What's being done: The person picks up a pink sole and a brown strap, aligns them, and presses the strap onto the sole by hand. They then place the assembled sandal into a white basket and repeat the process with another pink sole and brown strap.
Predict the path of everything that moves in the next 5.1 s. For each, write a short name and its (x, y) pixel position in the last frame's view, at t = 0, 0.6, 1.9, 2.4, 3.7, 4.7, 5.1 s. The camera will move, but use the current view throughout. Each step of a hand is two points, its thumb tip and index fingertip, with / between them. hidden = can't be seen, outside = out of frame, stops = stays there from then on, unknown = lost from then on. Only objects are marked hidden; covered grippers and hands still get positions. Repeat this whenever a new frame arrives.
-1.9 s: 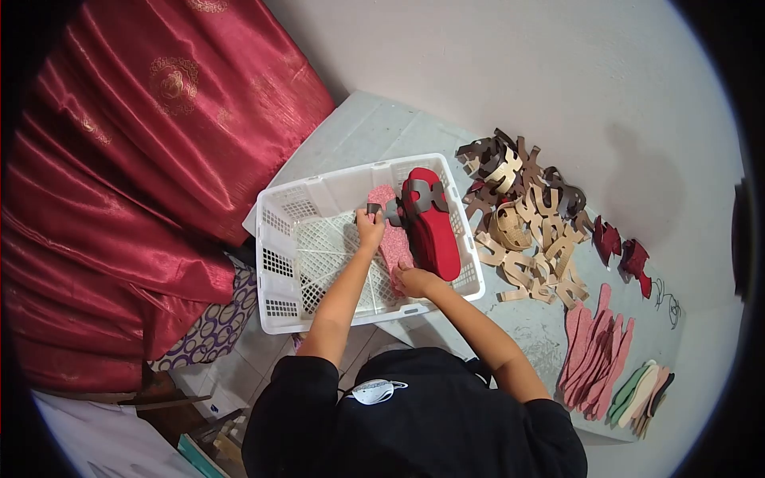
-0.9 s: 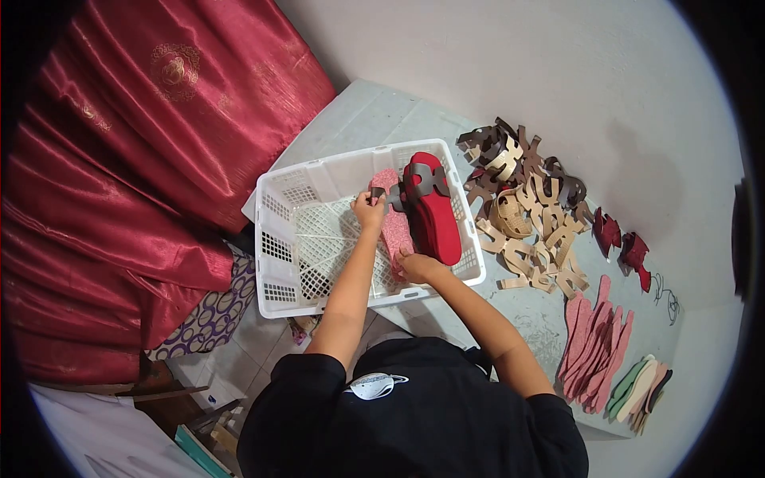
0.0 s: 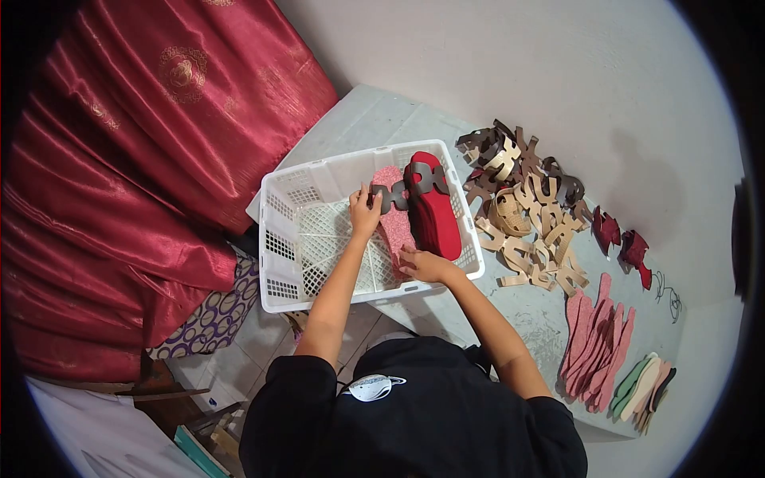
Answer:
pink patterned sole: hidden hidden (607, 370) (611, 372) (563, 291) (533, 214) (531, 213)
left hand: (382, 196)/(366, 183) (443, 211)/(440, 191) (576, 387)/(594, 381) (583, 386)/(594, 375) (558, 305)/(562, 295) (530, 230)/(533, 221) (530, 228)/(531, 218)
right hand: (402, 272)/(398, 254) (482, 243)/(483, 232) (605, 393)/(596, 391) (604, 389)/(603, 390) (540, 330)/(537, 325) (564, 210)/(562, 205) (558, 200)/(556, 195)

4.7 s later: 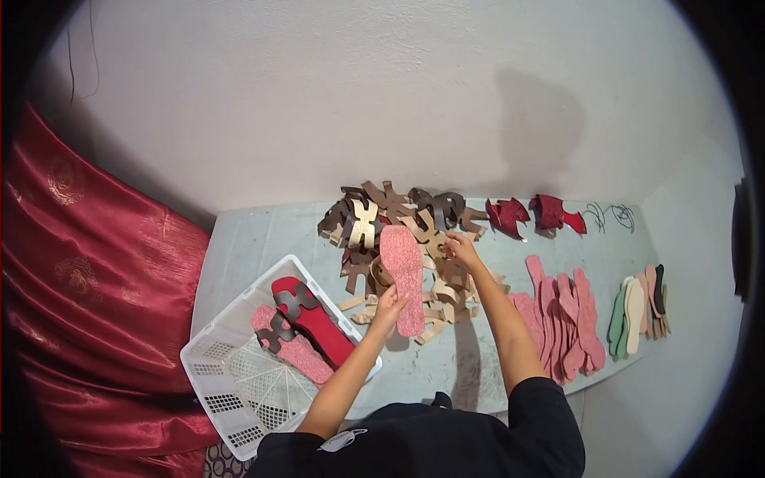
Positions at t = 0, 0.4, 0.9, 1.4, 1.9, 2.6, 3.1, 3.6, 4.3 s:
pink patterned sole: (405, 277) (402, 278) (403, 279) (427, 326) (423, 352) (420, 367) (417, 371) stops
dark brown H-shaped strap: hidden (450, 211) (457, 191) (460, 277) (425, 331) (425, 352) (418, 363) (417, 363) (421, 356)
left hand: (409, 295)/(409, 282) (407, 294)/(407, 281) (406, 294)/(407, 280) (426, 337)/(431, 324) (418, 370)/(426, 351) (413, 387)/(416, 365) (409, 380)/(415, 367) (410, 380)/(415, 366) (415, 385)/(419, 370)
right hand: (445, 240)/(442, 233) (438, 227)/(434, 223) (468, 190)/(468, 182) (478, 269)/(480, 261) (491, 320)/(486, 308) (464, 363)/(479, 319) (454, 378)/(459, 340) (454, 378)/(452, 351) (454, 376)/(458, 344)

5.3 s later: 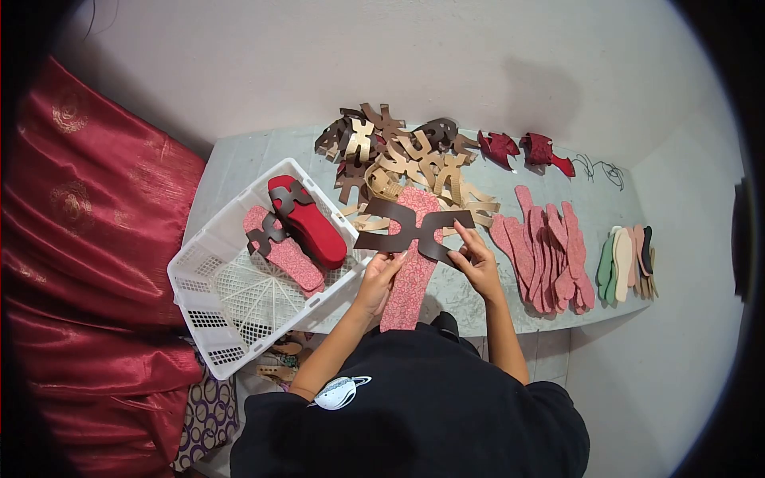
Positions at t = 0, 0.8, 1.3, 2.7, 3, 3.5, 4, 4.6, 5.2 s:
pink patterned sole: (411, 257) (409, 257) (414, 267) (395, 292) stops
dark brown H-shaped strap: (415, 233) (414, 233) (419, 242) (410, 292) stops
left hand: (401, 258)/(406, 243) (408, 236)/(408, 227) (410, 252)/(415, 245) (402, 331)/(410, 292) (400, 313)/(412, 291) (405, 309)/(414, 293) (400, 309)/(414, 294) (399, 307)/(414, 294) (402, 312)/(415, 288)
right hand: (450, 256)/(455, 223) (451, 259)/(454, 225) (454, 267)/(459, 235) (438, 321)/(432, 310) (435, 317)/(431, 311) (429, 305)/(428, 300) (425, 293)/(424, 289) (423, 291)/(422, 289) (422, 289)/(433, 277)

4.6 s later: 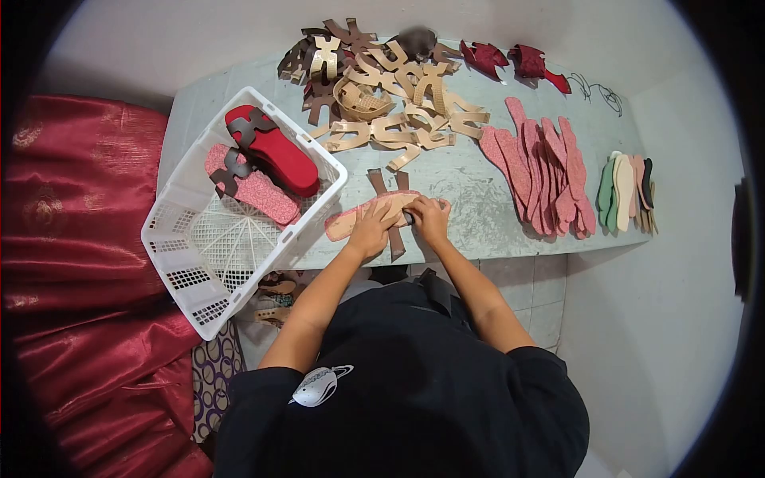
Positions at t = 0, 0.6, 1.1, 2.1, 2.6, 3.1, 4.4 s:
left hand: (385, 231)/(400, 215) (388, 237)/(400, 209) (389, 234)/(400, 207) (391, 224)/(398, 202) (401, 186)/(394, 174) (406, 179)/(404, 179) (401, 208)/(405, 201)
right hand: (409, 211)/(409, 209) (408, 209)/(420, 195) (411, 213)/(436, 190) (409, 217)/(458, 185) unknown

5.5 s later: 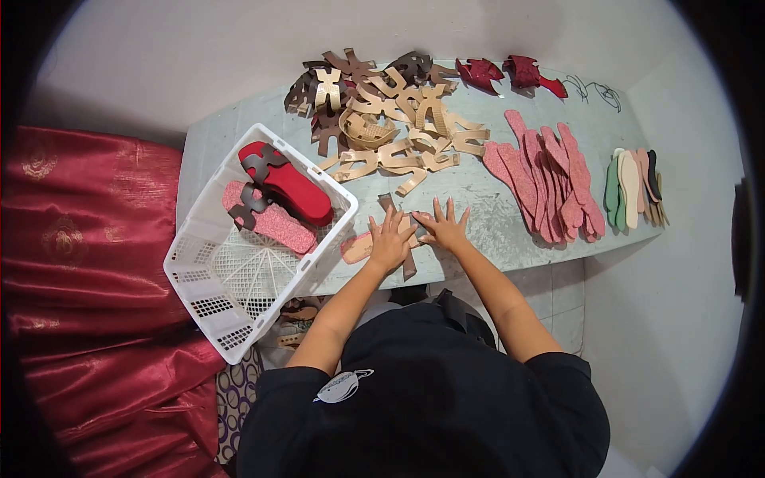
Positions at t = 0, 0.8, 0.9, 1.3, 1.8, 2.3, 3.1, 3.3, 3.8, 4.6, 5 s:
left hand: (407, 243)/(416, 228) (384, 260)/(389, 239) (382, 265)/(387, 244) (394, 279)/(387, 241) (402, 266)/(398, 234) (404, 253)/(398, 248) (405, 242)/(397, 239) (405, 240)/(397, 238) (405, 238)/(394, 233) stops

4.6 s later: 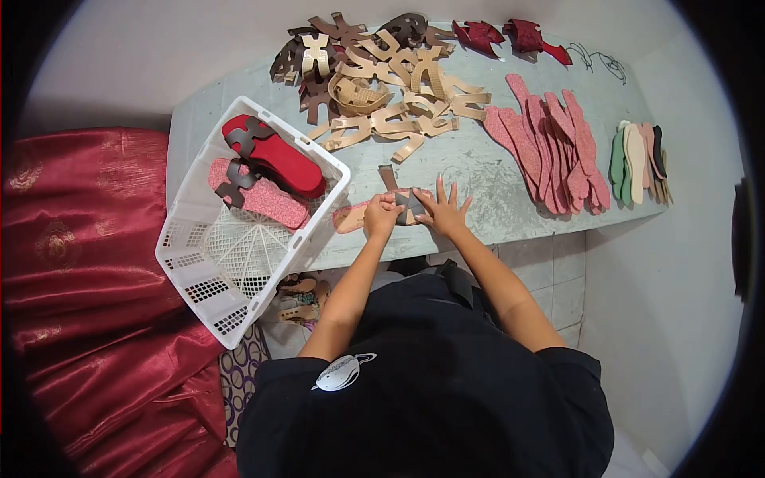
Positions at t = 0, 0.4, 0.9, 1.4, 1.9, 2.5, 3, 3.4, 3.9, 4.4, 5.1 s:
left hand: (403, 208)/(391, 203) (403, 209)/(389, 200) (404, 210)/(390, 202) (406, 210)/(391, 204) (406, 210)/(391, 205) (406, 210)/(394, 206) (404, 212)/(382, 195) (402, 210)/(380, 177) (406, 212)/(393, 185) (406, 211)/(396, 186) (403, 212)/(398, 198)

